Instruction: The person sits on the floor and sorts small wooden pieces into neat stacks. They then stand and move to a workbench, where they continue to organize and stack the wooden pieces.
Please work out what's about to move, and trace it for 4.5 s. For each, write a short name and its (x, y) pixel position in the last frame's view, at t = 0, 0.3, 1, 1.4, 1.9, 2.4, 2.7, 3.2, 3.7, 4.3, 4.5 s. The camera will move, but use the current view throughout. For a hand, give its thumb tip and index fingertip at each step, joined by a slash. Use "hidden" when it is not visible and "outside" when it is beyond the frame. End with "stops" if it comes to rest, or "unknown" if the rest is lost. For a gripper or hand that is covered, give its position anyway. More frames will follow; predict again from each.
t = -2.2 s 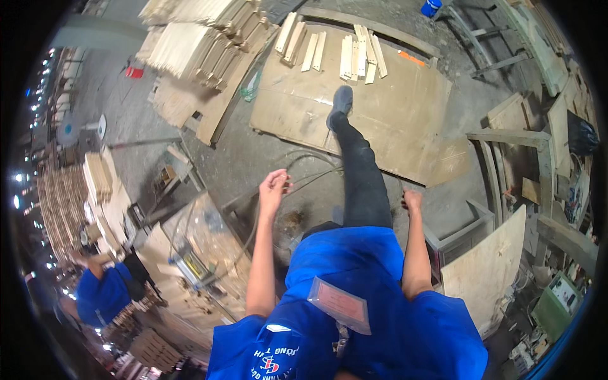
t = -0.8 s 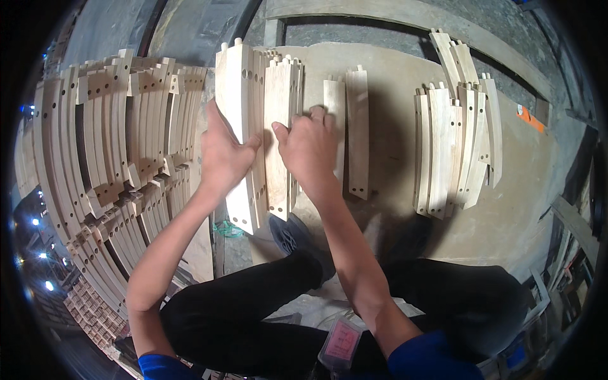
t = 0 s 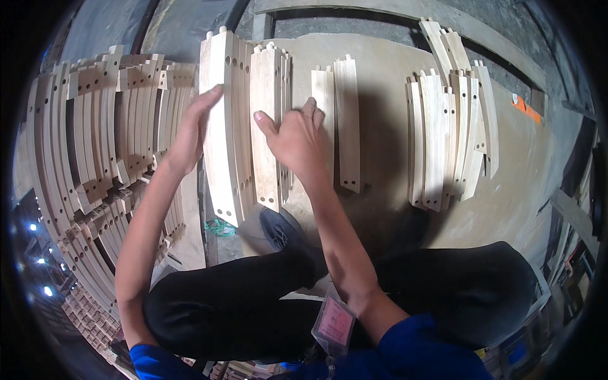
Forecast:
pale wooden slat with dowel ends: (348, 123) (348, 123) (354, 119) (349, 119) (264, 121) (265, 123) (265, 123) hidden hidden hidden hidden
pale wooden slat with dowel ends: (326, 118) (326, 118) (326, 118) (326, 118) (326, 118) (323, 131) (326, 124) (259, 137) (261, 139) (244, 129) (244, 129)
pale wooden slat with dowel ends: (433, 141) (433, 141) (433, 141) (433, 141) (433, 141) (433, 141) (433, 141) (433, 141) (433, 141) (433, 141) (417, 127)
left hand: (222, 89)/(224, 89) (227, 83)/(244, 91) (225, 46)/(208, 21) (231, 43)/(188, 19) (230, 62)/(231, 63) (235, 68)/(207, 56) (244, 59)/(205, 37) (236, 47)/(206, 41) (245, 56)/(227, 52) (226, 66)/(220, 60) (222, 72)/(216, 64)
right hand: (263, 112)/(288, 127) (266, 107)/(285, 124) (351, 111)/(375, 114) (344, 125)/(370, 123) (261, 127)/(287, 122) (315, 120)/(342, 117) (316, 129)/(349, 125) (258, 128)/(267, 123) (261, 132)/(280, 120) (314, 113)/(341, 104) (401, 125)/(434, 125)

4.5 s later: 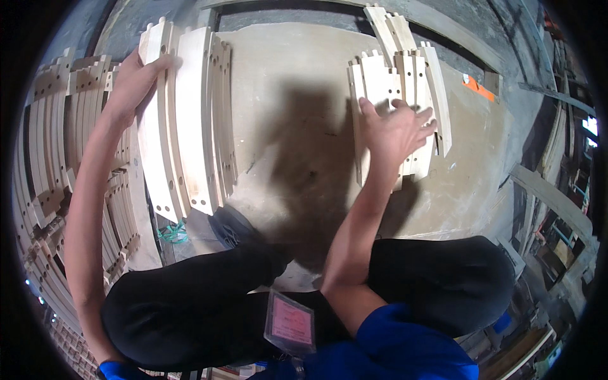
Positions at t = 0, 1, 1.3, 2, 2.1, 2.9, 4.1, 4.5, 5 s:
pale wooden slat with dowel ends: (378, 106) (182, 130) (182, 129) (177, 134) (180, 131) (181, 128) (184, 121) stops
pale wooden slat with drilled holes: hidden hidden hidden hidden hidden (387, 132) (415, 128) (416, 124) (318, 87)
pale wooden slat with drilled holes: hidden hidden hidden hidden hidden (401, 129) (424, 128) (425, 123) (341, 84)
left hand: (176, 57)/(170, 50) (182, 30)/(176, 61) (174, 28)/(169, 56) (169, 30)/(172, 57) (169, 28)/(172, 57) (169, 31)/(178, 50) (211, 52)/(163, 27) (206, 55)/(171, 54) (188, 48)/(169, 52)
right hand: (361, 105)/(395, 105) (189, 123)/(206, 112) (196, 126)/(217, 118) (176, 134)/(209, 112) (177, 137)/(212, 113) (176, 130)/(206, 116) (408, 109)/(434, 114) (412, 114)/(431, 119) (316, 104)/(351, 98)

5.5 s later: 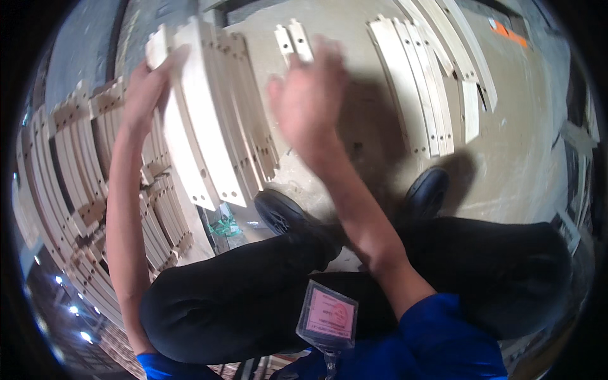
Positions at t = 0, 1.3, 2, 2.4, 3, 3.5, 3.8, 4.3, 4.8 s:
pale wooden slat with drilled holes: (288, 55) (288, 55) (288, 55) (288, 55) (288, 55) (288, 55) (305, 92) (245, 72) (208, 83)
left hand: (177, 55)/(172, 68) (180, 54)/(173, 60) (182, 55)/(175, 62) (182, 53)/(176, 60) (181, 53)/(176, 61) (181, 54)/(173, 60) (186, 52)/(168, 55) (185, 51)/(178, 54) (184, 43)/(178, 55)
right hand: (270, 83)/(289, 61) (255, 108)/(248, 82) (249, 102)/(236, 75) (252, 99)/(238, 71) (239, 103)/(222, 73) (266, 84)/(274, 51) (317, 86)/(335, 88) (253, 64)/(275, 58) (219, 113)/(247, 89)

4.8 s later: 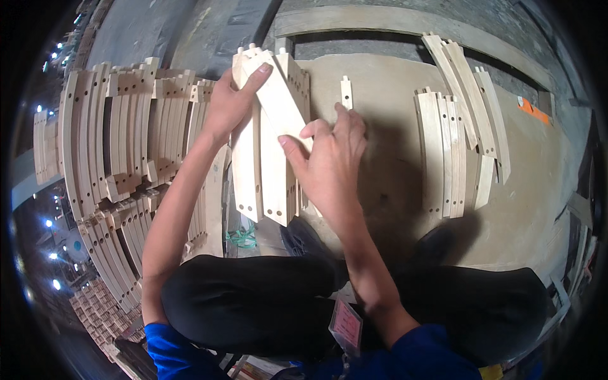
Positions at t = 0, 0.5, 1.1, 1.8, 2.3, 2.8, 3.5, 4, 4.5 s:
pale wooden slat with drilled holes: (283, 112) (273, 136) (270, 143) stops
left hand: (268, 68)/(253, 73) (268, 63)/(251, 73) (279, 72)/(236, 66) (282, 87)/(229, 50) (286, 84)/(236, 40) (288, 84)/(239, 40) (286, 86)/(242, 43) stops
right hand: (286, 140)/(312, 127) (282, 152)/(296, 146) (300, 141)/(301, 132) (426, 130)/(385, 95) (458, 169)/(398, 90) (461, 183)/(399, 90) (438, 210)/(404, 103) (337, 193)/(397, 104) (330, 190)/(393, 98)

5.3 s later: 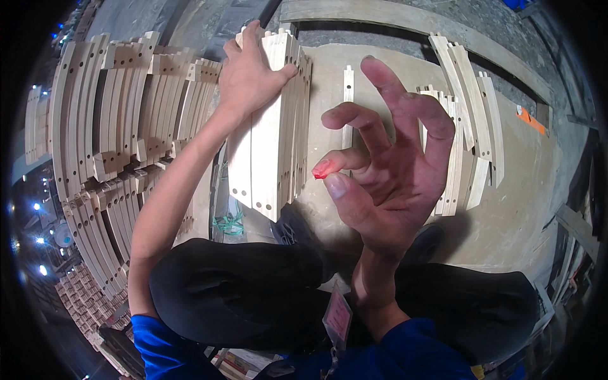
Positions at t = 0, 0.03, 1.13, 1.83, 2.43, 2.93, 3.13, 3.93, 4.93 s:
pale wooden slat with drilled holes: (348, 133) (348, 133) (332, 127) (320, 131) stops
small bundle of wooden slats: (455, 161) (455, 161) (455, 161) (455, 161) (453, 146) (453, 155) (463, 149) (327, 128) (347, 115)
left hand: (291, 69)/(252, 23) (292, 69)/(252, 23) (290, 68)/(253, 21) (294, 65)/(256, 19) (286, 65)/(256, 21) (284, 63)/(254, 20) (290, 63)/(251, 24) (293, 1)/(373, 23) (217, 72)/(229, 68)
right hand: (334, 172)/(411, 79) (334, 172)/(411, 80) (331, 131)/(352, 127) (329, 128)/(340, 125) (439, 152)/(458, 162) (448, 160)/(466, 168) (468, 149)/(480, 157) (404, 107)/(374, 112) (346, 142)/(349, 137)

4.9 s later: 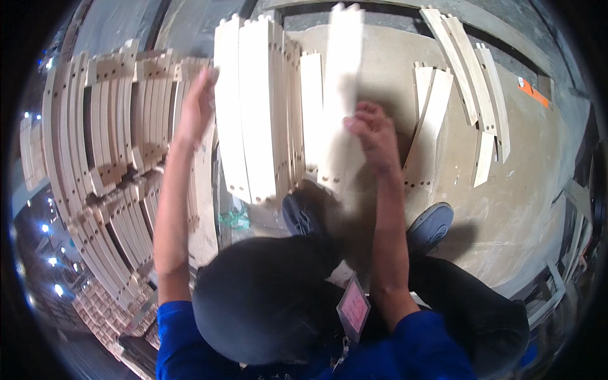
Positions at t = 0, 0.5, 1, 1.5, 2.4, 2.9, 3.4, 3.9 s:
small bundle of wooden slats: (342, 97) (314, 111) (309, 106) (308, 111) hidden hidden hidden hidden
pair of wooden slats: (429, 128) (429, 128) (429, 128) (427, 126) (312, 110) (309, 102) (310, 109) (310, 109)
left hand: (204, 68)/(218, 62) (214, 94)/(245, 88) (223, 92)/(256, 88) (163, 106)/(199, 89) (243, 88)/(231, 76) (238, 91)/(238, 89) (258, 99)/(220, 67) (259, 100)/(220, 69)
right hand: (346, 126)/(349, 120) (314, 137)/(330, 136) (306, 122)/(322, 127) (416, 127)/(444, 137) (304, 117)/(335, 121) (308, 120)/(322, 116) (480, 105)/(505, 105) (479, 96)/(496, 109)

